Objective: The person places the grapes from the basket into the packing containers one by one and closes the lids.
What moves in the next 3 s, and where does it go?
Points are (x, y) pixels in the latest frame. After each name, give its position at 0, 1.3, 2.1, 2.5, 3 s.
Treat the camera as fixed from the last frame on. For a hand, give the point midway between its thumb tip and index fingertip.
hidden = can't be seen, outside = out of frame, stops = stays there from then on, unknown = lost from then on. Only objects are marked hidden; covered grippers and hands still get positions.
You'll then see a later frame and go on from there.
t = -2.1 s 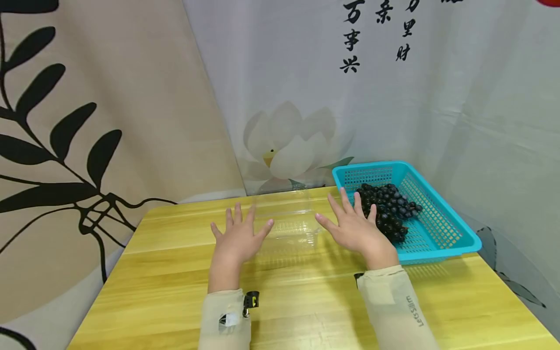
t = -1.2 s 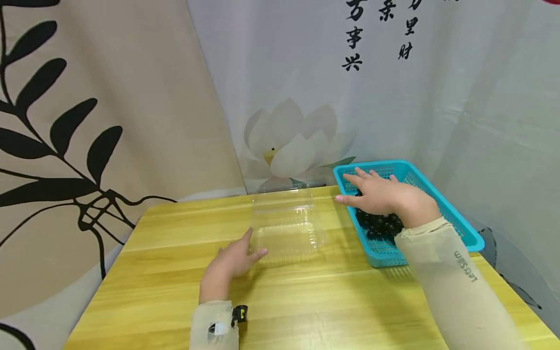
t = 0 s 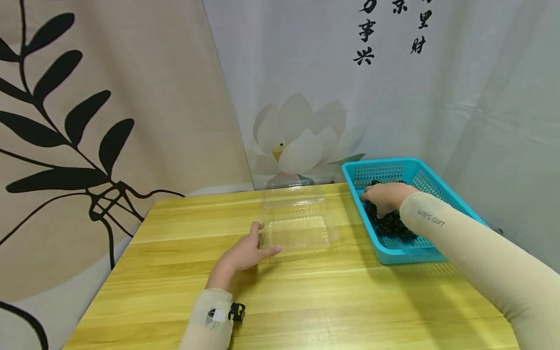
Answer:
large bunch of black grapes: (389, 220) (395, 215) (393, 204) (393, 191) (405, 181)
right hand: (363, 209) (375, 202) (384, 189) (389, 174) (396, 155)

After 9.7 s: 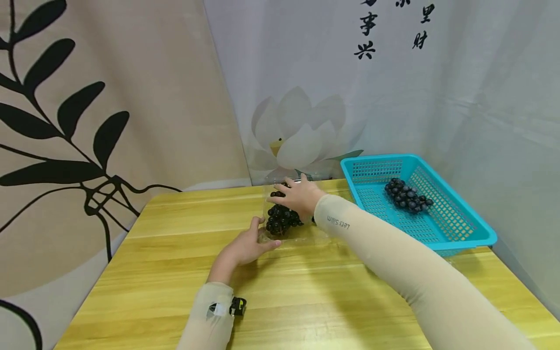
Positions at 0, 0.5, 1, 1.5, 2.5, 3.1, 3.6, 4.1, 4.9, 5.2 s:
large bunch of black grapes: (287, 215) (287, 217) (292, 217) (294, 222) (291, 221) (295, 222) stops

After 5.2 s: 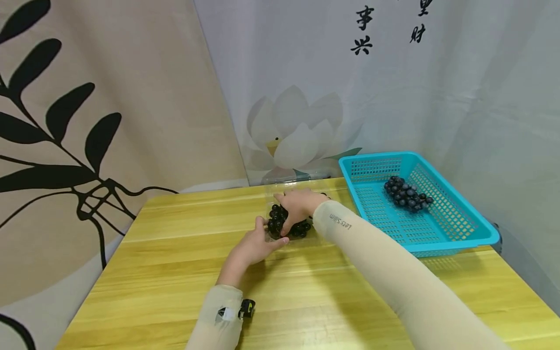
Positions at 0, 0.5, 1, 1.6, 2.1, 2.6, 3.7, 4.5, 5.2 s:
small bunch of dark purple grapes: (408, 194) (408, 194) (408, 194) (408, 194) (408, 194) (408, 194) (389, 195) stops
right hand: (270, 214) (270, 217) (270, 217) (283, 198) (331, 175) (371, 170) (384, 191) (388, 201) (386, 200)

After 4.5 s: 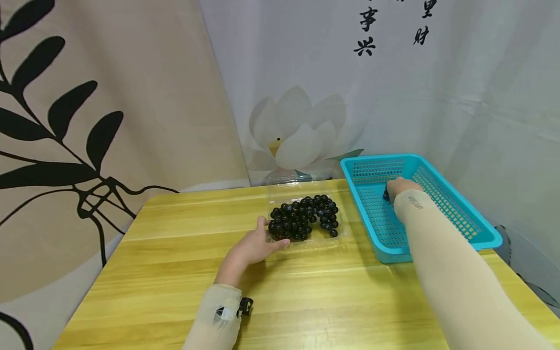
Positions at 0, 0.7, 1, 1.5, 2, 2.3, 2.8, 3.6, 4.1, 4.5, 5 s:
small bunch of dark purple grapes: (388, 194) (391, 196) (392, 196) (401, 199) (408, 189) (412, 180) (417, 174) (414, 173) (409, 167) (409, 164) (398, 162)
right hand: (391, 203) (388, 202) (389, 203) (393, 193) (398, 180) (398, 171) (400, 165) (392, 162) (387, 156) (386, 153) (373, 149)

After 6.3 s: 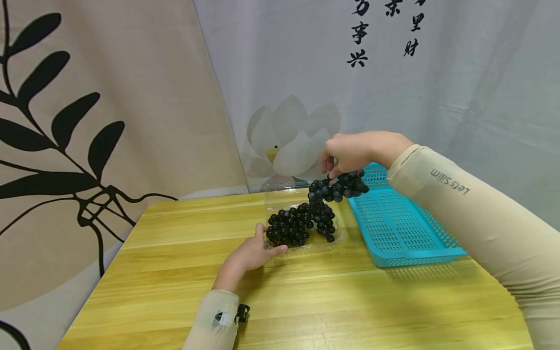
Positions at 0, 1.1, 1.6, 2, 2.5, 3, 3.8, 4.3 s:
small bunch of dark purple grapes: (339, 187) (322, 218) (315, 226) (309, 231) (308, 232) (308, 231) (306, 235) (304, 236)
right hand: (322, 177) (306, 211) (301, 220) (301, 226) (306, 228) (317, 229) (308, 239) (300, 233)

